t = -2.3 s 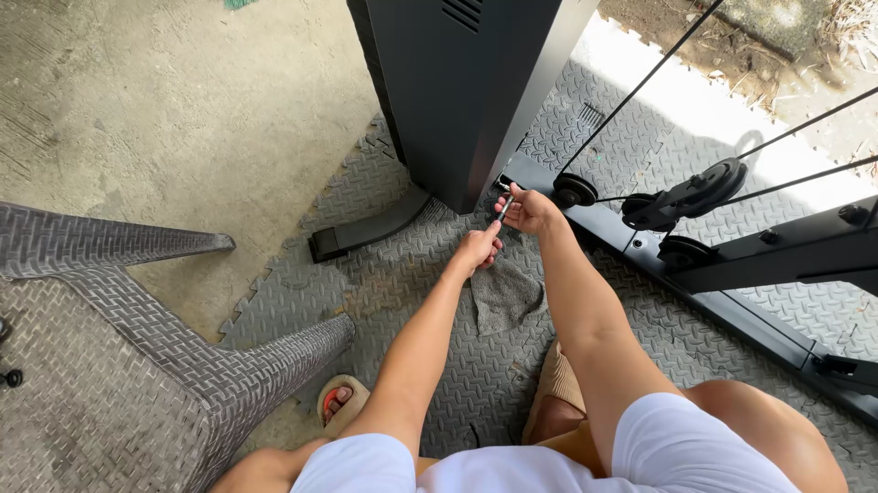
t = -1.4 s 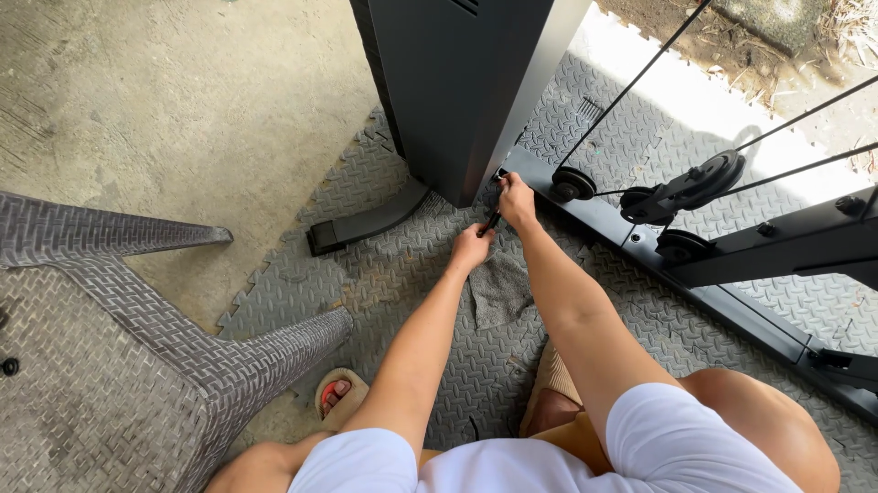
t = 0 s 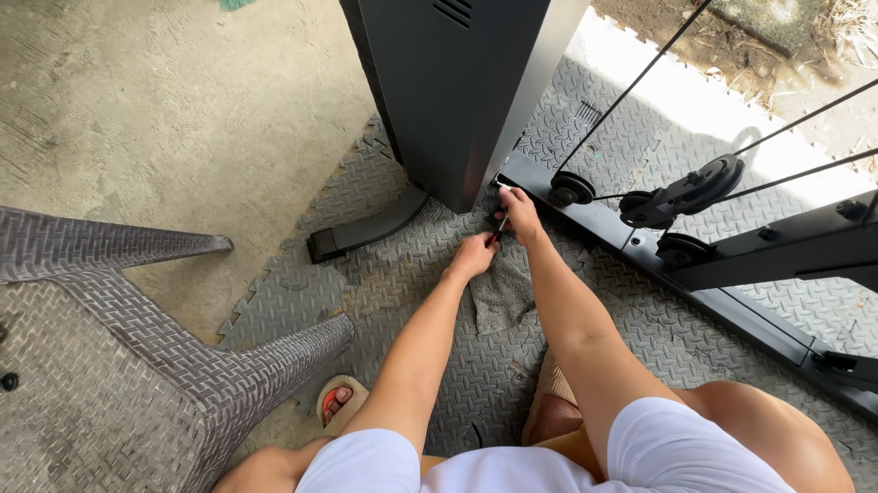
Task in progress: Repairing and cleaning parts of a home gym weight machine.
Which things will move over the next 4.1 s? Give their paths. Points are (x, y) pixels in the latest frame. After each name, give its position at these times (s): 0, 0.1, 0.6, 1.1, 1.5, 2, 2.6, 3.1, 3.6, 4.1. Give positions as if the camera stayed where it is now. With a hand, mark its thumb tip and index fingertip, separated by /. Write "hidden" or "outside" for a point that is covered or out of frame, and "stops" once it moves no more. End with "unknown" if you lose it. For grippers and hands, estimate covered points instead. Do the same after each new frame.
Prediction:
chrome ratchet wrench with dark handle: (501, 225) (499, 230) (467, 238) (415, 239) (299, 240) outside hidden hidden hidden hidden
grey cleaning cloth: (502, 294) (502, 294) (502, 294) (440, 248) (342, 323) outside hidden hidden hidden hidden
left hand: (498, 242)/(494, 234) (494, 248)/(491, 242) (470, 269)/(475, 254) (444, 247)/(423, 258) (347, 259)/(326, 274) outside unknown
right hand: (503, 188)/(499, 192) (503, 183)/(497, 191) (496, 219)/(489, 222) (432, 232)/(442, 231) (421, 246)/(416, 240) outside unknown

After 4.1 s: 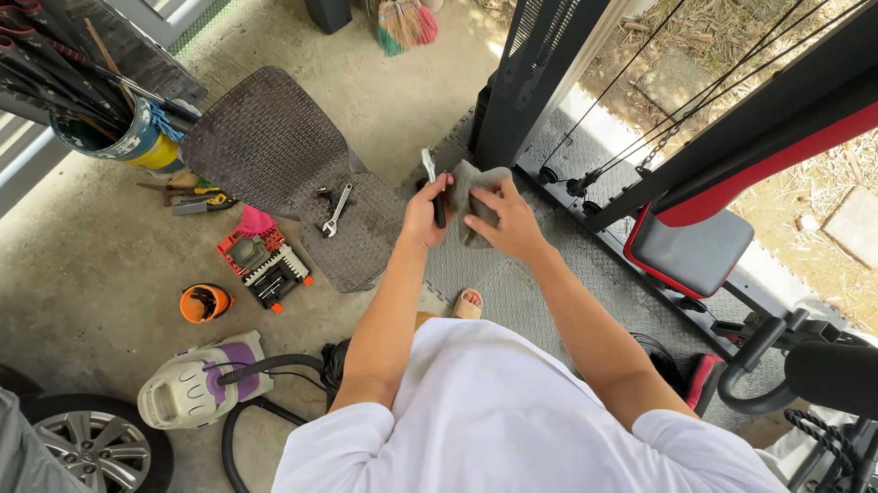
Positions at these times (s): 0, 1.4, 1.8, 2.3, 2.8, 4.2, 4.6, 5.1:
chrome ratchet wrench with dark handle: (434, 183) (389, 199) (392, 201) (332, 203) (342, 183) (368, 167) (376, 170) (368, 170)
grey cleaning cloth: (476, 200) (455, 191) (418, 219) (377, 203) (376, 178) (409, 157) (409, 159) (409, 151)
left hand: (442, 176)/(449, 179) (398, 194)/(417, 191) (392, 211)/(390, 209) (325, 209)/(342, 205) (340, 193)/(343, 178) (377, 179)/(357, 149) (383, 184)/(364, 153) (372, 182)/(364, 174)
right hand: (471, 216)/(475, 190) (483, 170)/(450, 168) (415, 198)/(405, 194) (375, 182)/(366, 179) (372, 160)/(366, 157) (399, 161)/(393, 151) (397, 168)/(394, 154) (403, 150)/(392, 149)

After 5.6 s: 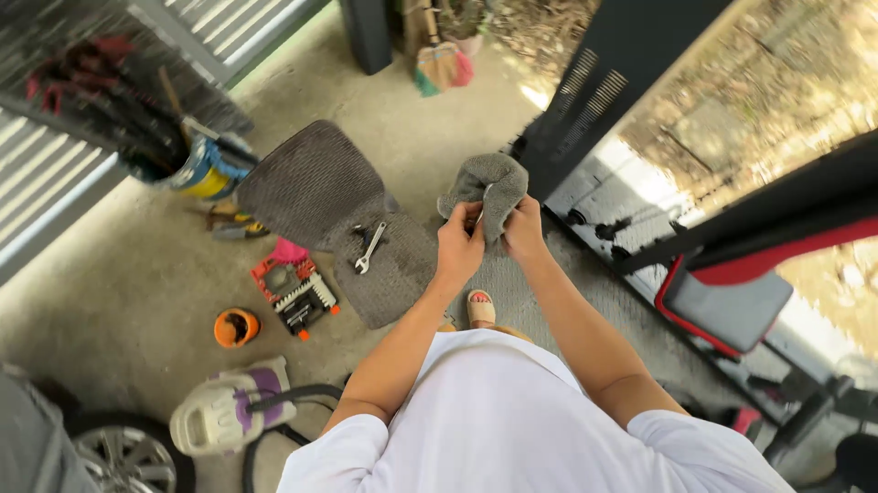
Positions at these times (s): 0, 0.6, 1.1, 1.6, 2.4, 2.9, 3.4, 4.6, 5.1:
chrome ratchet wrench with dark handle: (503, 257) (588, 289) (482, 308) (395, 298) (315, 177) (247, 131) (309, 100) outside outside
grey cleaning cloth: (487, 190) (574, 293) (479, 352) (397, 348) (346, 244) (373, 233) (378, 244) (408, 106) (387, 77)
brown woven plastic chair: (346, 219) (346, 219) (346, 219) (346, 219) (346, 219) (349, 207) (369, 193) (426, 90) (461, 64)
silver adjustable wrench: (372, 246) (372, 246) (372, 246) (372, 246) (372, 246) (371, 235) (386, 225) (419, 131) (446, 105)
left hand: (486, 219)/(485, 208) (566, 297)/(573, 291) (490, 305)/(495, 298) (396, 286)/(403, 281) (299, 149)/(309, 146) (276, 156)/(262, 129) (319, 129)/(319, 116) outside outside
right hand: (498, 198)/(495, 190) (576, 296)/(575, 290) (487, 332)/(479, 327) (409, 325)/(408, 322) (374, 239)/(368, 235) (410, 220)/(392, 219) (407, 247)/(395, 242) (438, 128)/(430, 120) (408, 115)/(408, 106)

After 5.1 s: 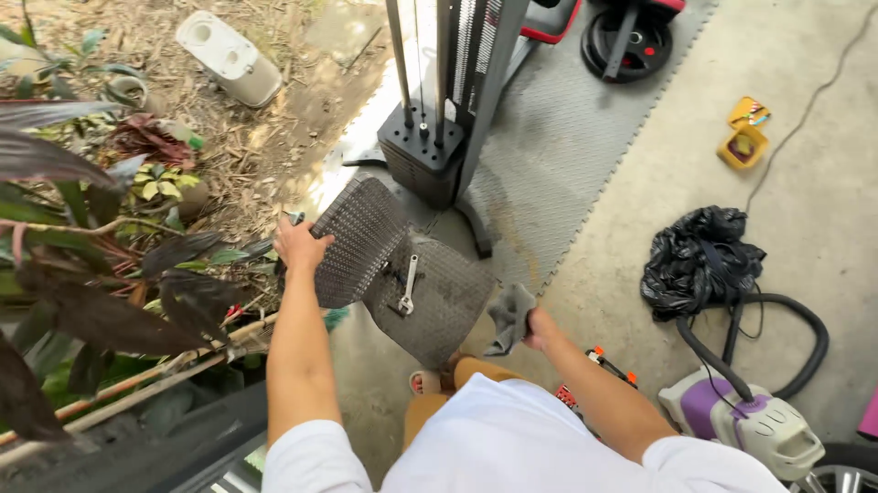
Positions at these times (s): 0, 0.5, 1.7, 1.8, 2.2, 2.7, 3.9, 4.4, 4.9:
chrome ratchet wrench with dark handle: (295, 220) (279, 197) (361, 175) (373, 168) (384, 132) (421, 259) hidden hidden hidden
grey cleaning cloth: (509, 316) (471, 288) (457, 339) (458, 340) (461, 346) (478, 336) (455, 297) stops
brown woven plastic chair: (388, 267) (379, 249) (419, 261) (423, 255) (430, 226) stops
silver adjustable wrench: (409, 283) (399, 272) (424, 284) (429, 278) (436, 255) (436, 269) stops
left hand: (334, 237)/(316, 227) (315, 213)/(296, 204) (393, 204)/(376, 191) (404, 198)/(385, 186) (423, 161)/(408, 136) (429, 274)/(434, 268) (294, 439)/(289, 434) (340, 368)/(337, 362) (398, 296)/(393, 291)
right hand: (519, 292)/(503, 297) (482, 263)/(462, 266) (474, 319)/(457, 312) (474, 321)/(459, 315) (479, 328)/(466, 320) (488, 315)/(478, 314) (346, 392)/(349, 384) (409, 324)/(415, 315) (441, 271)/(443, 265)

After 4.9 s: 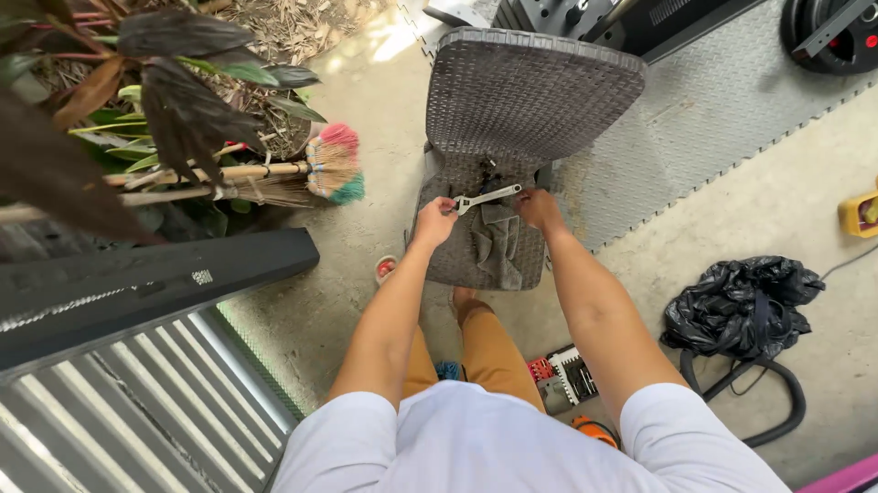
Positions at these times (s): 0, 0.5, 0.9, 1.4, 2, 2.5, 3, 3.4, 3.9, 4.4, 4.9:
small black bolt caps: hidden hidden hidden hidden hidden hidden hidden (467, 173) (488, 162) (506, 140) (514, 131)
left hand: (457, 212)/(453, 203) (491, 156)/(500, 147) (492, 160)/(490, 155) (503, 174)/(499, 166) (496, 157)/(493, 153) (456, 168)/(460, 168) (459, 176)/(460, 173) (474, 174)/(471, 166) (489, 166)/(483, 154) (504, 145)/(502, 128) (516, 137)/(511, 119)
right hand: (513, 202)/(516, 196) (504, 160)/(500, 150) (508, 164)/(510, 159) (506, 168)/(506, 162) (507, 166)/(507, 160) (496, 178)/(499, 169) (502, 174)/(500, 166) (498, 164)/(502, 164) (503, 163)/(499, 156) (518, 147)/(516, 126) (530, 136)/(527, 128)

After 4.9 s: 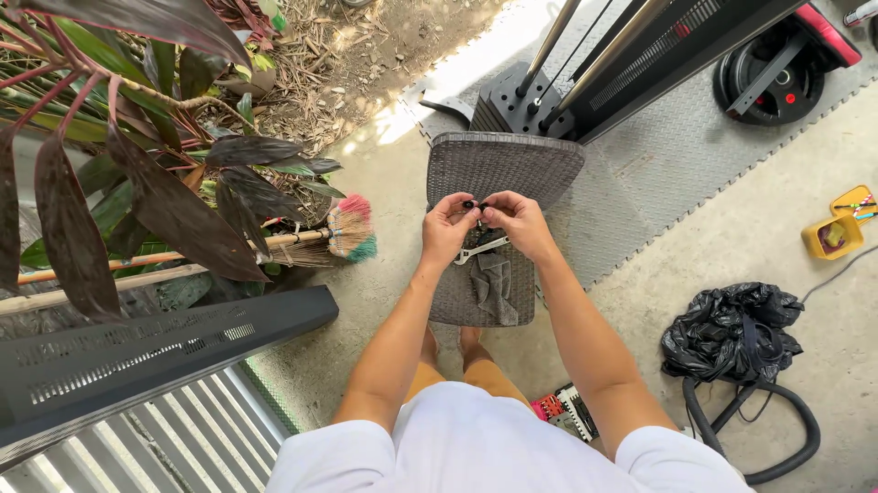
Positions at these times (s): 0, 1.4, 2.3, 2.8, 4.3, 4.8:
small black bolt caps: (475, 205) (501, 226) (489, 222) (492, 228) hidden hidden
left hand: (476, 210)/(472, 197) (499, 235)/(496, 215) (488, 227)/(482, 208) (485, 228)/(482, 214) (478, 235)/(478, 235) (465, 260)/(468, 263)
right hand: (488, 208)/(485, 202) (509, 236)/(514, 222) (496, 237)/(496, 217) (501, 243)/(510, 232) (490, 281)/(490, 276) (512, 253)/(515, 249)

